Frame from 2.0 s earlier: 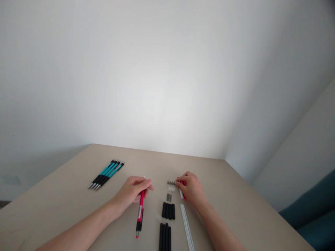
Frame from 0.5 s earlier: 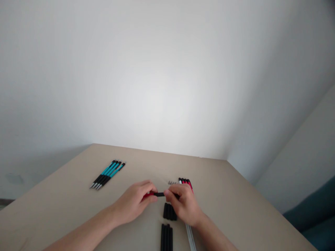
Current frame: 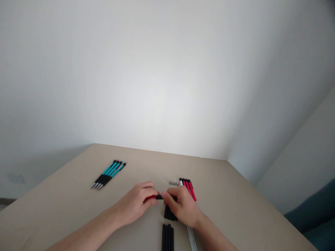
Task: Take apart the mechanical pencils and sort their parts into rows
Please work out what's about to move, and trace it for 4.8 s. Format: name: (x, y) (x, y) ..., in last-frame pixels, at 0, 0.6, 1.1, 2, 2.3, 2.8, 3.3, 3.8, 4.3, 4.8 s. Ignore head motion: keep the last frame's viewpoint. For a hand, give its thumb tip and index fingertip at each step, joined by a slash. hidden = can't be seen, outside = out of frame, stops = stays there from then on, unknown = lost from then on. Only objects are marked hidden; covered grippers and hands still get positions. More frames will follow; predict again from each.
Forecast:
red mechanical pencil barrel: (150, 198) (149, 199) (149, 199) (143, 208) (148, 199) (148, 200) (149, 200) (147, 199) (146, 198) (143, 190)
short black rubber grip: (161, 197) (160, 198) (160, 199) (159, 200) (160, 198) (161, 199) (161, 199) (162, 197) (165, 195) (171, 186)
long black plastic tube: hidden hidden hidden hidden hidden hidden hidden hidden (157, 196) (152, 185)
left hand: (158, 198)/(160, 203) (157, 197)/(147, 210) (157, 201)/(154, 209) (161, 202)/(157, 211) (157, 201)/(152, 211) (158, 202)/(151, 213) (157, 201)/(153, 211) (156, 198)/(147, 209) (158, 197)/(147, 208) (154, 189)/(145, 197)
right hand: (163, 191)/(167, 207) (163, 194)/(168, 210) (162, 193)/(169, 208) (161, 198)/(163, 205) (163, 197)/(168, 206) (163, 199)/(164, 207) (162, 196)/(169, 207) (163, 197)/(164, 202) (167, 197)/(167, 198) (173, 187)/(170, 189)

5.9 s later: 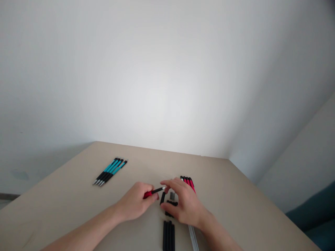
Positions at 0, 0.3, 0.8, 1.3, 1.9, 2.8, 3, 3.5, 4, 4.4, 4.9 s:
red mechanical pencil barrel: (147, 195) (147, 196) (147, 197) (148, 199) (148, 199) (149, 200) (151, 200) (149, 200) (149, 195) (150, 195) (152, 193)
short black rubber grip: (163, 198) (163, 205) stops
long black plastic tube: (157, 190) (158, 192) (158, 194) (159, 196) (159, 196) (160, 198) (158, 200) (161, 199) (160, 193) stops
left hand: (159, 195)/(152, 205) (159, 197)/(150, 207) (159, 199)/(156, 209) (160, 201)/(155, 211) (161, 202)/(160, 209) (161, 202)/(155, 213) (161, 202)/(159, 208) (160, 201)/(153, 216) (160, 194)/(160, 196) (157, 193)/(154, 203) (158, 192)/(157, 200)
right hand: (166, 205)/(160, 185) (166, 215)/(157, 188) (165, 214)/(157, 188) (167, 215)/(158, 189) (185, 208)/(182, 210) (167, 203)/(166, 199) (162, 196)/(168, 209) (165, 195)/(167, 208) (164, 192)/(166, 207) (167, 192)/(169, 206) (163, 189)/(163, 200)

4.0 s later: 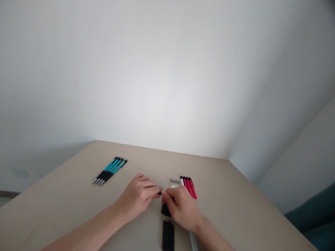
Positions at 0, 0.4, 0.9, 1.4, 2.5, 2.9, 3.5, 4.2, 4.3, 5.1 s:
long black plastic tube: (160, 193) (161, 194) (160, 192) (161, 190) (162, 190) (163, 190) (163, 190) (165, 189) (167, 187) (170, 184)
left hand: (160, 194)/(160, 195) (158, 192)/(154, 203) (158, 192)/(157, 200) (159, 192)/(157, 198) (159, 191)/(157, 197) (159, 192)/(156, 197) (159, 192)/(157, 197) (159, 191)/(157, 197) (158, 191)/(158, 196) (157, 188)/(155, 196)
right hand: (165, 192)/(166, 207) (167, 192)/(169, 205) (163, 189)/(163, 200) (165, 187)/(167, 200) (168, 189)/(167, 196) (167, 187)/(167, 196) (166, 188)/(167, 197) (169, 189)/(166, 193) (170, 189)/(167, 190) (172, 185)/(169, 185)

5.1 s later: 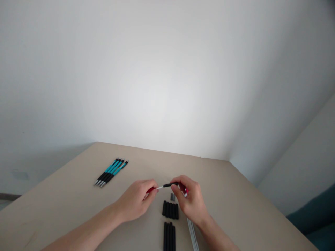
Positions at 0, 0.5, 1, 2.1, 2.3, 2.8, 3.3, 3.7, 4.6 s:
red mechanical pencil barrel: (150, 190) (150, 194) (145, 192) (146, 189) (146, 189) (145, 189) (143, 187) stops
long black plastic tube: (171, 185) (171, 186) (177, 179) (163, 198) (163, 197) (162, 200) (160, 235) (161, 236) (163, 237)
small metal spring: hidden (158, 190) (160, 184) (162, 182) (162, 182) (161, 182) (159, 177) stops
thin white lead tube: (159, 188) (156, 191) (155, 186) (156, 185) (156, 184) (156, 184) (154, 181) stops
left hand: (158, 189)/(156, 197) (161, 191)/(158, 202) (157, 186)/(152, 198) (162, 185)/(159, 198) (161, 185)/(159, 198) (162, 185)/(159, 198) (159, 181)/(159, 189) stops
right hand: (173, 186)/(170, 186) (173, 186)/(170, 188) (178, 180)/(175, 180) (165, 201)/(161, 199) (164, 202)/(161, 199) (164, 208)/(162, 198) outside/(157, 236) outside/(159, 238) outside/(160, 239)

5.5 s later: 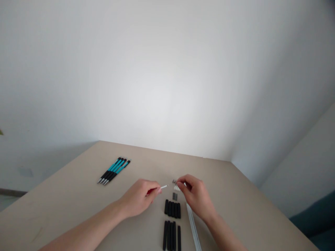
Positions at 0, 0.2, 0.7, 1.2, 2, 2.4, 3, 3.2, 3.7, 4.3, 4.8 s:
red mechanical pencil barrel: (150, 192) (149, 191) (149, 192) (150, 192) (150, 191) (150, 191) (150, 191) (150, 192) (150, 196) (150, 194) (150, 201)
small metal spring: (176, 183) (179, 187) (179, 195) stops
thin white lead tube: (162, 188) (162, 187) (162, 187) (162, 188) (162, 187) (162, 187) (162, 188) (162, 188) (163, 192) (168, 188) (176, 214)
left hand: (162, 189)/(155, 203) (161, 188)/(155, 202) (162, 189)/(156, 202) (161, 189)/(156, 202) (160, 189)/(155, 200) (160, 188)/(155, 200) (160, 189)/(155, 200) (160, 190)/(156, 201) (161, 193)/(154, 206) (162, 189)/(157, 203) (164, 198)/(161, 207)
right hand: (179, 182)/(177, 186) (183, 188)/(178, 189) (182, 195)/(178, 193) (183, 194)/(177, 195) (182, 196)/(178, 197) (182, 196)/(178, 197) (182, 196)/(179, 197) (182, 195)/(179, 196) (171, 191)/(170, 192) (178, 186)/(177, 189) (169, 210)/(164, 198)

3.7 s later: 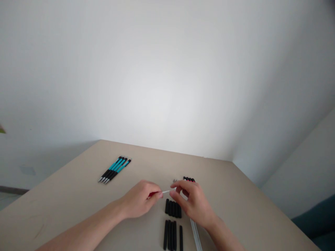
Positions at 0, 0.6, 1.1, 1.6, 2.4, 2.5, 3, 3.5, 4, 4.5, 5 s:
red mechanical pencil barrel: (150, 196) (150, 194) (150, 200) (150, 192) (150, 191) (151, 191) (151, 191) (154, 192) (159, 191) (163, 179) (162, 180)
thin white lead tube: (164, 192) (169, 189) (177, 214) (199, 224) (201, 227) (201, 228) (200, 229) (199, 233) stops
left hand: (161, 193)/(155, 205) (162, 189)/(158, 202) (165, 198)/(161, 207) (162, 189)/(159, 199) (161, 188)/(158, 199) (161, 188)/(158, 199) (161, 189)/(158, 199) (160, 198)/(167, 177) (161, 194)/(168, 183) (157, 179)/(159, 172) (156, 179)/(158, 177)
right hand: (172, 191)/(171, 191) (179, 186)/(178, 189) (170, 210)/(164, 198) (194, 210)/(198, 214) (202, 218)/(207, 222) (201, 219)/(207, 224) (201, 218)/(204, 225) (177, 192)/(175, 192) (167, 188)/(165, 192) (175, 179)/(173, 184) (174, 180)/(172, 188)

